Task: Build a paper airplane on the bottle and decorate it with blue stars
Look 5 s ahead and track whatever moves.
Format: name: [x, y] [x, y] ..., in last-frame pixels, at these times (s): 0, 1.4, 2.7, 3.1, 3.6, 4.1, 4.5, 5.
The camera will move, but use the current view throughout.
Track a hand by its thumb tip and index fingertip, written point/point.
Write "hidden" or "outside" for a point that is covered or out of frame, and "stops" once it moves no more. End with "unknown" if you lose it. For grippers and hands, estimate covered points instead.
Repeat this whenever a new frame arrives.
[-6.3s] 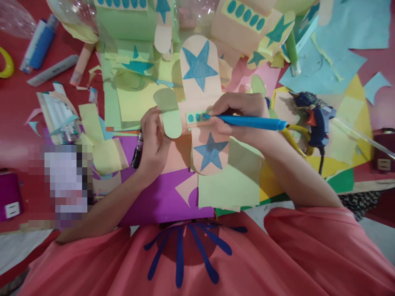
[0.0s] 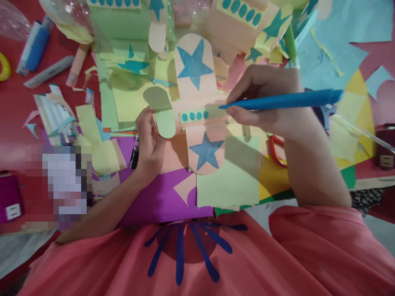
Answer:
blue felt-tip marker: [281, 101] [262, 106] [262, 105] [259, 108] [262, 105] [262, 106] [260, 106] [280, 94]
right hand: [219, 115]/[237, 112] [214, 114]/[227, 114] [217, 116]/[228, 115] [215, 118]/[224, 119] [219, 111]/[229, 113] [214, 119]/[228, 118] [218, 120]/[228, 118] [227, 104]/[234, 102]

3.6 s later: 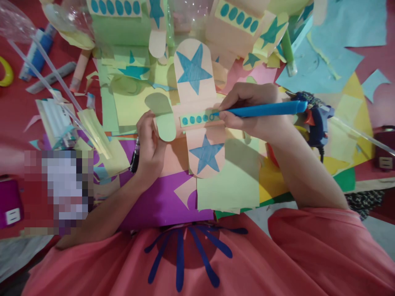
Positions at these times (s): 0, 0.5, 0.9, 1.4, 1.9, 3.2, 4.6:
blue felt-tip marker: [260, 109] [260, 110] [259, 111] [278, 100] [260, 109] [257, 110] [258, 111]
left hand: [167, 139]/[157, 114] [167, 139]/[156, 114] [166, 139]/[156, 115] [161, 137]/[149, 111] stops
right hand: [219, 115]/[228, 117] [213, 123]/[227, 122] [217, 123]/[227, 122] [226, 109]/[233, 107] [217, 114]/[225, 115] [211, 118]/[223, 116] [215, 121]/[225, 120]

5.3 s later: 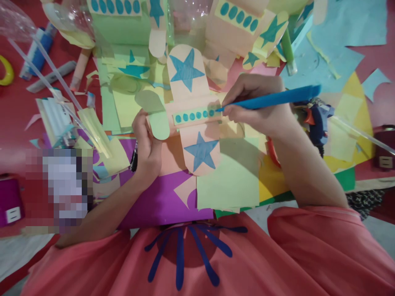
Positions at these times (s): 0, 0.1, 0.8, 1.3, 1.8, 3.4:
blue felt-tip marker: [269, 100] [291, 87] [267, 102] [265, 104] [269, 99] [266, 102]
right hand: [225, 112]/[232, 113] [235, 102]/[246, 103] [221, 112]/[232, 112] [221, 115]/[233, 115] [222, 108]/[233, 109] [223, 114]/[232, 114]

